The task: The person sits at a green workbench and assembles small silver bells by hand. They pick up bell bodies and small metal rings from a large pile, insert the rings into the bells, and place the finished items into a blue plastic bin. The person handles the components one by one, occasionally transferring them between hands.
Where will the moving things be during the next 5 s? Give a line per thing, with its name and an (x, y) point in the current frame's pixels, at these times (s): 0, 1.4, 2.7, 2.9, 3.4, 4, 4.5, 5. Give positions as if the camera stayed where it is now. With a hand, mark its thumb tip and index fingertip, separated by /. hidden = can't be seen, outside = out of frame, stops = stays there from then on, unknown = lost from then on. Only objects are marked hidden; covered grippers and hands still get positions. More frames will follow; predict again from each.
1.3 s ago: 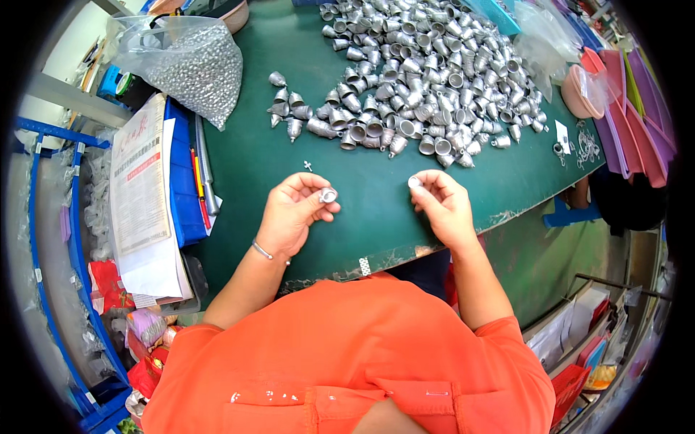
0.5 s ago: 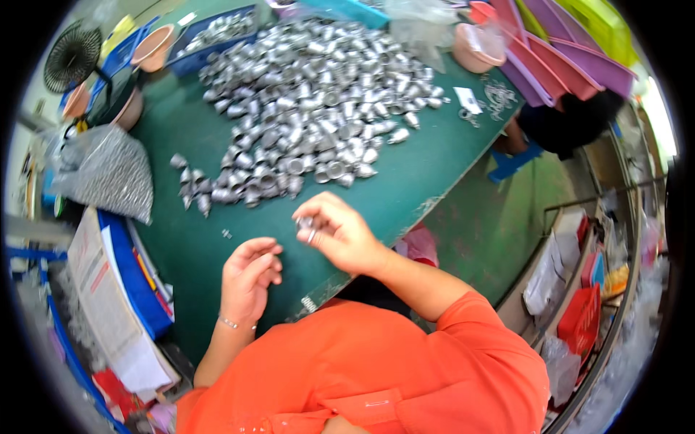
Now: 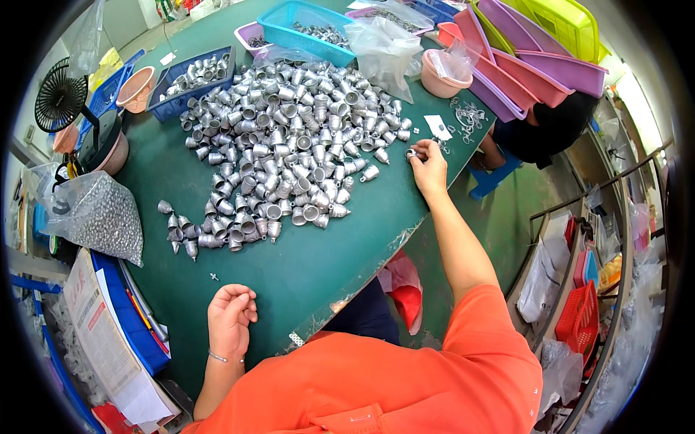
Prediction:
silver bell: hidden hidden (332, 221) (337, 240) (303, 328) stops
silver bell: hidden hidden (318, 282) (318, 282) (318, 282) (329, 285) (338, 274) (347, 262)
silver bell: hidden hidden (307, 247) (307, 247) (307, 247) (307, 247) (313, 239) (329, 256)
left hand: (244, 294)/(244, 290) (180, 228)/(166, 218) (271, 294)/(273, 289) (297, 302)/(299, 296) (300, 304)/(316, 314) (303, 308)/(308, 312) stops
right hand: (411, 154)/(414, 148) (237, 181)/(227, 174) (322, 231)/(339, 199) (326, 251)/(343, 222) (347, 268)/(328, 263) (335, 295)/(331, 245) (316, 245)/(318, 232) (328, 265)/(333, 237)

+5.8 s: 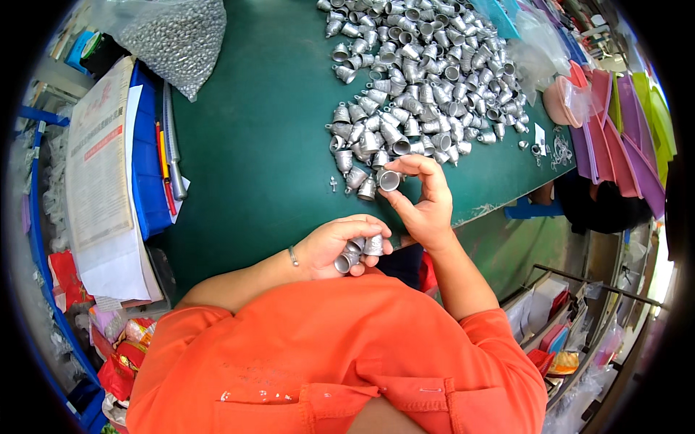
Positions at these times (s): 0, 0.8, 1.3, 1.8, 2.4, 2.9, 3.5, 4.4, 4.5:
silver bell: (389, 180) (414, 197) (429, 207) (449, 208) (441, 199) (434, 214) hidden hidden hidden
silver bell: hidden (390, 176) (409, 192) (440, 191) (433, 188) (421, 207) hidden hidden hidden
silver bell: hidden hidden (401, 163) (401, 163) (417, 186) (430, 189) hidden hidden hidden
silver bell: (367, 189) (367, 189) (367, 189) (367, 189) (367, 189) (367, 189) (367, 189) (375, 205) (376, 203)
left hand: (375, 224)/(384, 233) (372, 224)/(381, 232) (372, 223)/(381, 233) (368, 222)/(379, 231) (371, 224)/(382, 232) (365, 212)/(387, 230) (368, 218)/(387, 228) stops
right hand: (386, 188)/(402, 160) (378, 179)/(397, 167) (403, 199)/(421, 180) (457, 192)/(447, 170) (411, 196)/(418, 174) (450, 182)/(424, 167) (394, 174)/(387, 156) (387, 208)/(375, 194) (386, 209)/(377, 192)

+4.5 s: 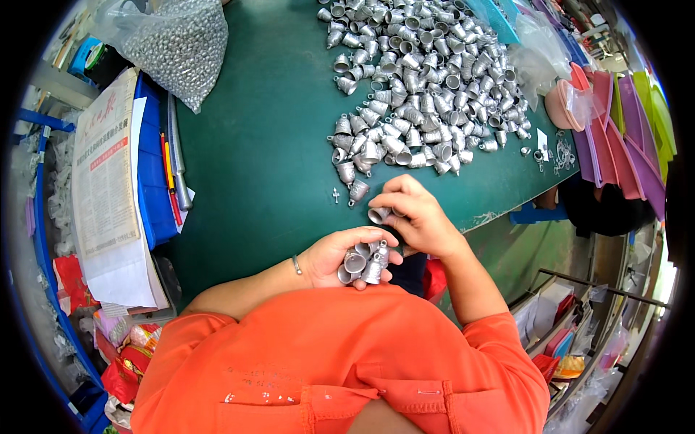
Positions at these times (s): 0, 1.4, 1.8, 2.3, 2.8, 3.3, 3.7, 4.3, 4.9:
handful of silver bells: hidden (361, 202) (417, 216) (450, 251) hidden hidden hidden hidden hidden
silver bell: hidden (489, 145) (489, 145) (489, 145) (489, 145) (489, 145) (489, 145) (489, 155) (486, 168)
left hand: (374, 229)/(392, 242) (370, 196)/(375, 168) (440, 243)/(447, 205) (369, 186)/(381, 175) (322, 193)/(317, 179) (377, 210)/(376, 207) (370, 207)/(373, 207) (382, 223)/(384, 223) (383, 229)/(386, 230)
right hand: (388, 219)/(379, 203) (407, 176)/(379, 163) (437, 182)/(413, 165) (465, 241)/(457, 234) (464, 231)/(463, 227) (394, 222)/(400, 212) (499, 168)/(502, 165) (480, 158)/(504, 149) (450, 146)/(461, 138)

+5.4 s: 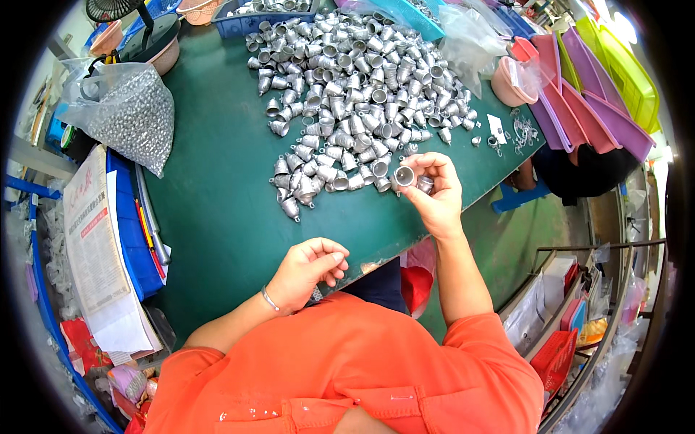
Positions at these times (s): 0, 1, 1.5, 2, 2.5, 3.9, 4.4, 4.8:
silver bell: (425, 184) (322, 278) (269, 283) hidden hidden hidden hidden hidden
silver bell: (404, 176) (415, 189) (411, 203) (407, 217) (408, 207) hidden hidden hidden
silver bell: hidden (409, 163) (412, 154) (407, 180) (417, 192) (383, 180) (389, 189) (386, 192)
left hand: (337, 252)/(344, 254) (332, 252)/(337, 264) (294, 302)/(297, 301) unknown
right hand: (404, 185)/(416, 160) (418, 197)/(421, 166) (419, 164)/(424, 145) (427, 176)/(398, 173) (438, 169)/(417, 176) (379, 191)/(384, 170) (407, 190)/(381, 177) (403, 188)/(374, 180)

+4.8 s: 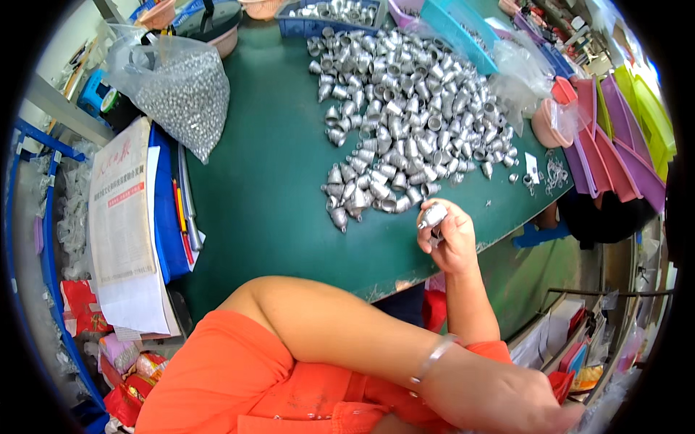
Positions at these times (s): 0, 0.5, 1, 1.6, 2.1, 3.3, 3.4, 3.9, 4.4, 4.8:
silver bell: hidden hidden hidden (431, 211) (448, 215) (445, 240) (445, 239) (445, 242) (445, 246) (429, 253)
silver bell: hidden hidden hidden (432, 200) (432, 200) (440, 215) (441, 217) hidden hidden hidden
silver bell: hidden hidden hidden hidden hidden (413, 195) (413, 195) (414, 202) (441, 209) hidden
left hand: outside (311, 211)/(337, 239) (315, 216)/(357, 218) (330, 235)/(345, 243) stops
right hand: (451, 215)/(422, 203) (393, 119)/(387, 131) (363, 115)/(356, 129) (423, 216)/(436, 202) (459, 211)/(445, 208) (453, 208)/(435, 195) (457, 205)/(438, 197) (426, 205)/(417, 193) (451, 219)/(432, 202) (397, 205)/(409, 203)

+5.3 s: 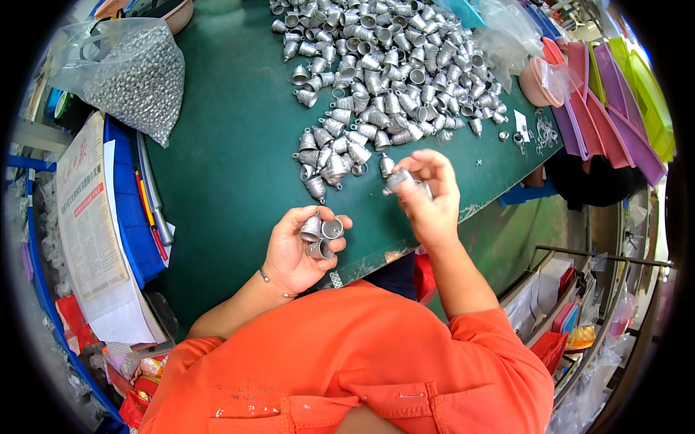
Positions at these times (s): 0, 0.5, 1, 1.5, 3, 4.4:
silver bell: (319, 248) (304, 225) hidden hidden hidden hidden
silver bell: (399, 232) (377, 241) hidden hidden hidden hidden
silver bell: (399, 181) (371, 202) hidden hidden hidden hidden
silver bell: hidden hidden hidden hidden (313, 203) (332, 211)
left hand: (309, 208)/(325, 214) (302, 203)/(316, 199) (374, 232)/(385, 216) (309, 206)/(318, 195) (339, 210)/(333, 185) (355, 217)/(358, 196)
right hand: (400, 183)/(411, 162) (388, 186)/(360, 185) (445, 214)/(427, 200) (445, 223)/(436, 221) (375, 164)/(376, 159) (384, 199)/(381, 182)

